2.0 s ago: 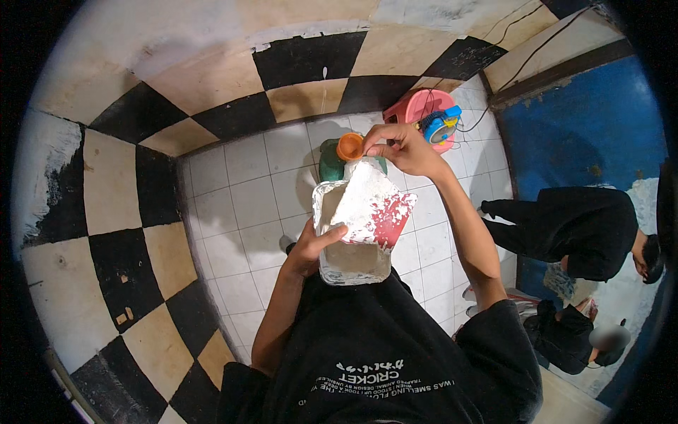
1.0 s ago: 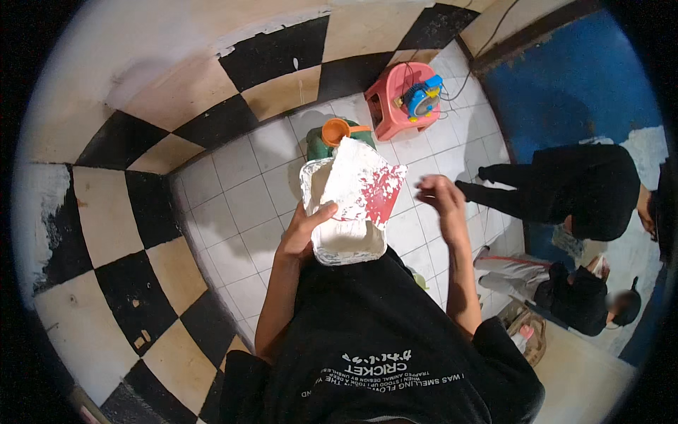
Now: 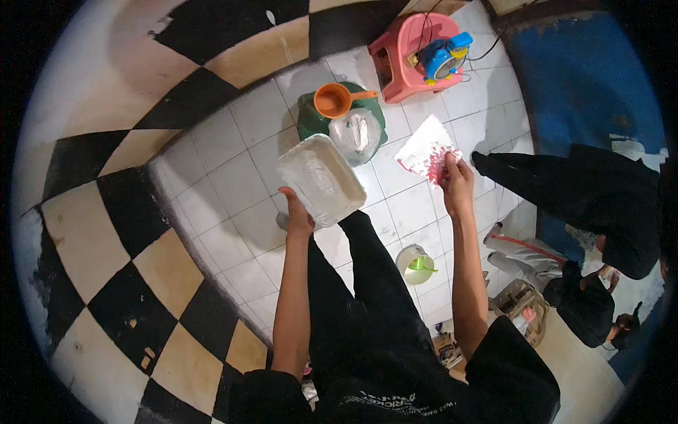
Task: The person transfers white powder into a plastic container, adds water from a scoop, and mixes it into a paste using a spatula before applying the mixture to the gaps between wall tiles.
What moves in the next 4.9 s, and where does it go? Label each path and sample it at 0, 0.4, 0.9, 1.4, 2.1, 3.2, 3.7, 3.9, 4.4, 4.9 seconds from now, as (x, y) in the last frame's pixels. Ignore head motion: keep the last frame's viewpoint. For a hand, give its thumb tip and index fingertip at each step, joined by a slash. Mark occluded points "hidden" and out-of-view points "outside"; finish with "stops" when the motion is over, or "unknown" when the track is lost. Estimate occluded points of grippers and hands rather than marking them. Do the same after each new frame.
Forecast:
white rectangular plastic container: (322, 180) (310, 179) (312, 181) (309, 174) (320, 156) (317, 149) (315, 149) (314, 143) (318, 150) (315, 139)
red scraper caked with white plaster: (428, 152) (369, 138) (364, 135) (357, 134) (369, 132) (369, 133) (371, 133) (370, 133) (374, 135) (383, 126)
left hand: (279, 188)/(301, 170) (279, 183)/(292, 173) (279, 184)/(295, 176) (272, 177)/(291, 169) (284, 155)/(302, 148) (287, 141)/(302, 137) (280, 152)/(291, 141) (282, 146)/(291, 135) (286, 145)/(300, 139) (284, 138)/(297, 131)
right hand: (451, 154)/(439, 157) (376, 134)/(380, 137) (368, 127)/(372, 128) (363, 126)/(366, 126) (378, 125)/(378, 129) (380, 128)/(377, 132) (381, 128)/(378, 133) (380, 128)/(377, 133) (385, 131)/(382, 135) (394, 123)/(392, 127)

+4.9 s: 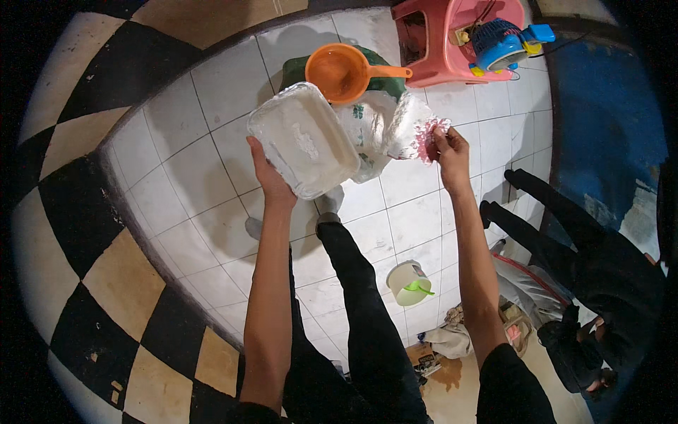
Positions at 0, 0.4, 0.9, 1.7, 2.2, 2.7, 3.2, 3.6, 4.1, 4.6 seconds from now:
white rectangular plastic container: (303, 141) (277, 144) (289, 160) (289, 161) (300, 157) (327, 163) (318, 167) (314, 165) (316, 166) (326, 169)
red scraper caked with white plaster: (416, 129) (387, 134) (387, 133) (386, 135) (414, 139) (365, 160) (363, 160) (368, 158) (351, 165) (352, 168)
left hand: (247, 138)/(274, 122) (218, 152)/(242, 129) (228, 162)/(253, 140) (230, 161)/(256, 139) (245, 149)/(272, 135) (273, 144)/(310, 130) (264, 149)/(302, 133) (259, 150)/(297, 134) (259, 148)/(299, 132) (270, 153)/(306, 137)
right hand: (437, 128)/(431, 133) (405, 127)/(401, 132) (403, 127)/(403, 130) (402, 127)/(402, 134) (435, 134)/(427, 138) (386, 148)/(389, 156) (386, 148)/(392, 156) (391, 149)/(398, 158) (372, 153)/(377, 162) (374, 154)/(381, 162)

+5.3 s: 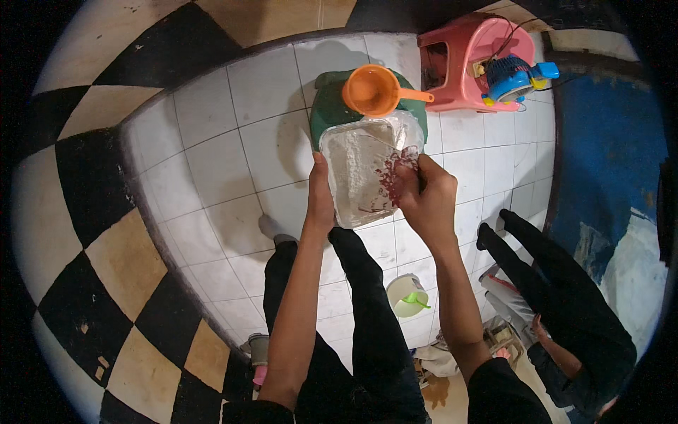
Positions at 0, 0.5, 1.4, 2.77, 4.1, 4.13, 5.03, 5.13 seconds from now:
white rectangular plastic container: (358, 173) (344, 172) (304, 172) (299, 209) outside outside hidden hidden
red scraper caked with white plaster: (383, 176) (395, 172) (407, 140) (394, 153) hidden hidden hidden hidden
left hand: (313, 152)/(344, 144) (290, 153)/(329, 140) (256, 165)/(279, 153) (242, 198)/(274, 179) unknown
right hand: (404, 168)/(413, 180) (422, 171)/(426, 186) (415, 158)/(414, 152) (404, 158)/(400, 164) unknown

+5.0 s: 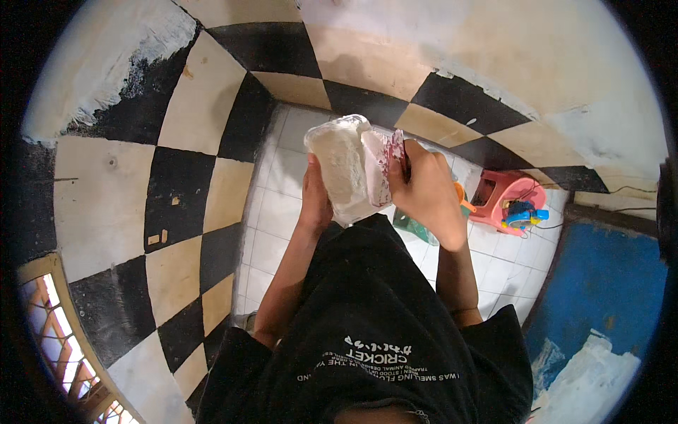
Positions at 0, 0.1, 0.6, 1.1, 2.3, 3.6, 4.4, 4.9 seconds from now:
white rectangular plastic container: (345, 170) (345, 159) (351, 121) (312, 128) (306, 129) (309, 143) (304, 136) (306, 130)
red scraper caked with white plaster: (382, 165) (389, 154) (381, 109) (331, 115) (324, 106) (330, 117) (325, 117) (314, 105)
left hand: (311, 155)/(339, 147) (307, 147)/(344, 137) (309, 107)/(354, 97) (279, 102)/(314, 108) (276, 105)/(309, 109) (276, 116)/(311, 118) (279, 113)/(303, 116) (273, 107)/(309, 105)
right hand: (397, 163)/(407, 167) (404, 150)/(414, 154) (400, 105)/(412, 111) (346, 113)/(356, 115) (335, 116)/(344, 119) (340, 129)/(347, 133) (332, 132)/(342, 133) (320, 126)/(333, 126)

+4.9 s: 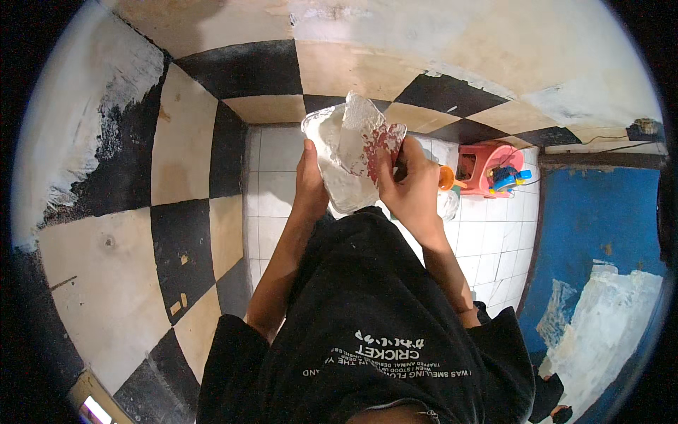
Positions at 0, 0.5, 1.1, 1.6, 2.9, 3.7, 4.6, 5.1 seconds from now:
white rectangular plastic container: (341, 159) (367, 150) (386, 140) (372, 152) (368, 151) (367, 160) (361, 164) (353, 174)
red scraper caked with white plaster: (369, 138) (407, 125) (451, 120) (419, 131) (410, 135) (403, 143) (402, 135) (393, 147)
left hand: (304, 141)/(332, 131) (328, 131)/(356, 122) (345, 122)/(372, 110) (338, 132)/(361, 130) (329, 132)/(357, 124) (330, 138)/(359, 131) (317, 139)/(357, 136) (319, 147)/(348, 149)
right hand: (381, 159)/(394, 157) (415, 148)/(425, 150) (460, 142)/(466, 142) (428, 149)/(440, 152) (420, 162)/(432, 161) (414, 173)/(422, 164) (414, 161)/(425, 163) (404, 165)/(415, 170)

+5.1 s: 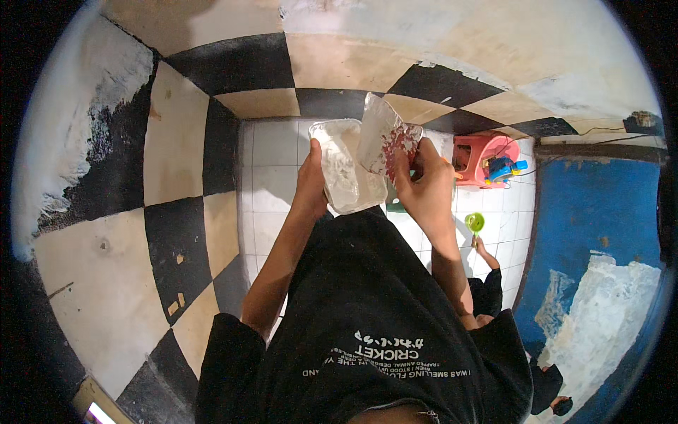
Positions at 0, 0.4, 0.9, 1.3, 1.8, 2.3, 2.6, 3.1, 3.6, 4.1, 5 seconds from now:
white rectangular plastic container: (347, 166) (343, 161) (347, 152) (349, 156) (343, 163) (346, 165) (347, 160) (334, 158) (338, 152) (333, 127) (292, 120)
red scraper caked with white plaster: (388, 138) (380, 144) (389, 134) (385, 132) (373, 138) (382, 136) (390, 131) (375, 132) (366, 108) (360, 83) (297, 73)
left hand: (312, 139)/(341, 142) (307, 140)/(329, 137) (305, 133)/(343, 127) (314, 133)/(341, 133) (319, 138)/(334, 141) (304, 143)/(343, 143) (300, 141)/(336, 133) (294, 134)/(333, 132) (291, 145)/(320, 131) (288, 121)/(319, 107) (245, 105)/(283, 91)
right hand: (399, 157)/(411, 161) (392, 162)/(404, 164) (397, 157)/(410, 160) (395, 155)/(409, 159) (385, 158)/(397, 160) (392, 157)/(406, 159) (398, 157)/(412, 159) (388, 156)/(399, 156) (383, 128)/(393, 128) (381, 100)/(389, 97) (320, 91)/(326, 84)

